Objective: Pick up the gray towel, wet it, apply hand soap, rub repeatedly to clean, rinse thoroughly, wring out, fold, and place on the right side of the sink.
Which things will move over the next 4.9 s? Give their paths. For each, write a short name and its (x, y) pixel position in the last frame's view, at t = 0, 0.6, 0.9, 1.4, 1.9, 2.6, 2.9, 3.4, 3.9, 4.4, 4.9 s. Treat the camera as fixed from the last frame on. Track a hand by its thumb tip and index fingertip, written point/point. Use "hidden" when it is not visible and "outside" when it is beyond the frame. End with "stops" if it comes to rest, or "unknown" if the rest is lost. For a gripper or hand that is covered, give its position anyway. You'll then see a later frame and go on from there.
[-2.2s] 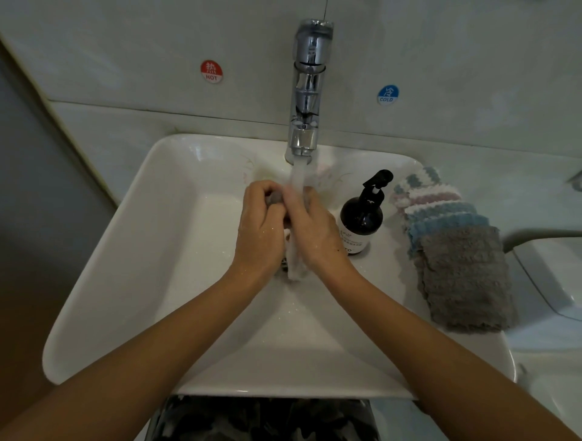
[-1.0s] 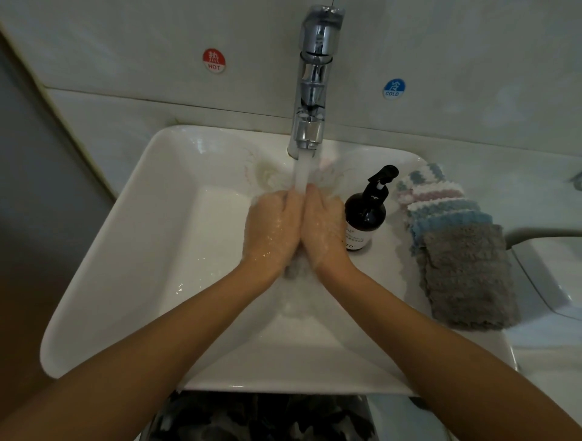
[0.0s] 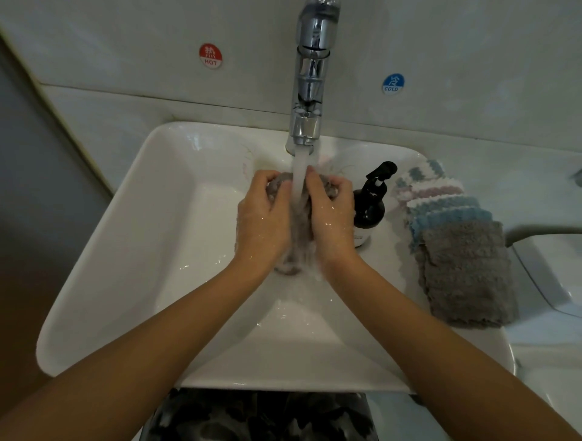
gray ribbed towel: (300, 207) (285, 213) (277, 216) (264, 222) (282, 227) (289, 181) (285, 189) (290, 193) (295, 197) hidden hidden
chrome faucet lever: (318, 20) (318, 20) (318, 20) (318, 20) (317, 37) stops
left hand: (283, 176)/(287, 174) (289, 174)/(305, 199) (287, 192)/(299, 214) (241, 171)/(250, 200) (262, 177)/(271, 205) (289, 169)/(279, 163) (294, 172)/(301, 187) (281, 191)/(296, 218) (290, 174)/(293, 169) (293, 180)/(306, 175) (303, 174)/(322, 208)
right hand: (307, 168)/(310, 176) (288, 185)/(274, 190) (292, 182)/(281, 197) (311, 133)/(328, 111) (316, 87)/(312, 22) (290, 178)/(294, 166) (306, 168)/(293, 193) (300, 191)/(300, 210) (293, 168)/(288, 178) (303, 166)/(294, 176) (318, 167)/(310, 204)

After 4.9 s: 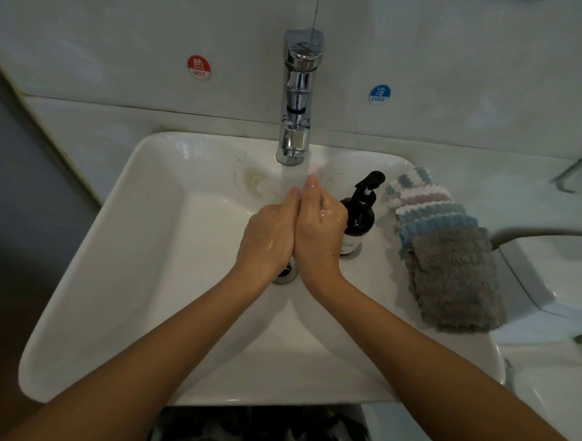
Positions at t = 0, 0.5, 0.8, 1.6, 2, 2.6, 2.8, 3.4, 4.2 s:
gray ribbed towel: hidden hidden hidden (289, 203) (276, 190) (269, 170) (285, 146) (266, 144) (284, 122)
left hand: (293, 184)/(312, 218) (282, 194)/(295, 228) (286, 192)/(298, 223) (296, 187)/(301, 157) (281, 135)/(291, 131) (209, 113)/(244, 64) (191, 91)/(240, 80) (123, 10)/(159, 8) outside/(129, 10)
right hand: (307, 177)/(301, 215) (301, 186)/(300, 221) (303, 184)/(296, 214) (308, 174)/(291, 150) (285, 174)/(288, 142) (322, 120)/(305, 141) (354, 90)/(347, 103) (365, 116)/(358, 114) (410, 40)/(368, 72)

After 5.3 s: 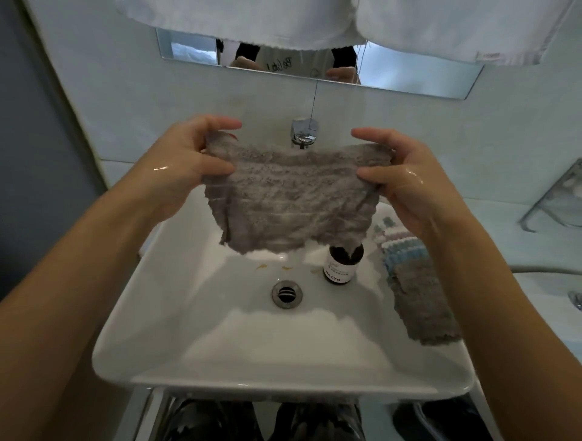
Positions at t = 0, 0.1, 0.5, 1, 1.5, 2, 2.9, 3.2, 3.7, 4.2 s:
gray ribbed towel: (293, 195) (296, 192) (298, 195) (289, 182) (296, 185) (305, 209) (408, 232) (446, 275) (451, 312) (451, 312)
left hand: (232, 171)/(243, 130) (223, 162)/(244, 136) (231, 131)/(241, 124) (222, 146)/(220, 121) (222, 135)/(226, 144) (295, 168)/(293, 171) (373, 215)/(381, 226) (420, 268)/(415, 237) (437, 319)/(431, 271) (436, 323)/(425, 268)
right hand: (356, 172)/(349, 135) (362, 164)/(352, 136) (375, 146)/(369, 142) (357, 173)/(362, 149) (372, 152)/(366, 159) (325, 171)/(313, 175) (441, 196)/(424, 195) (482, 229)/(476, 245) (481, 292)/(482, 259) (488, 293)/(478, 268)

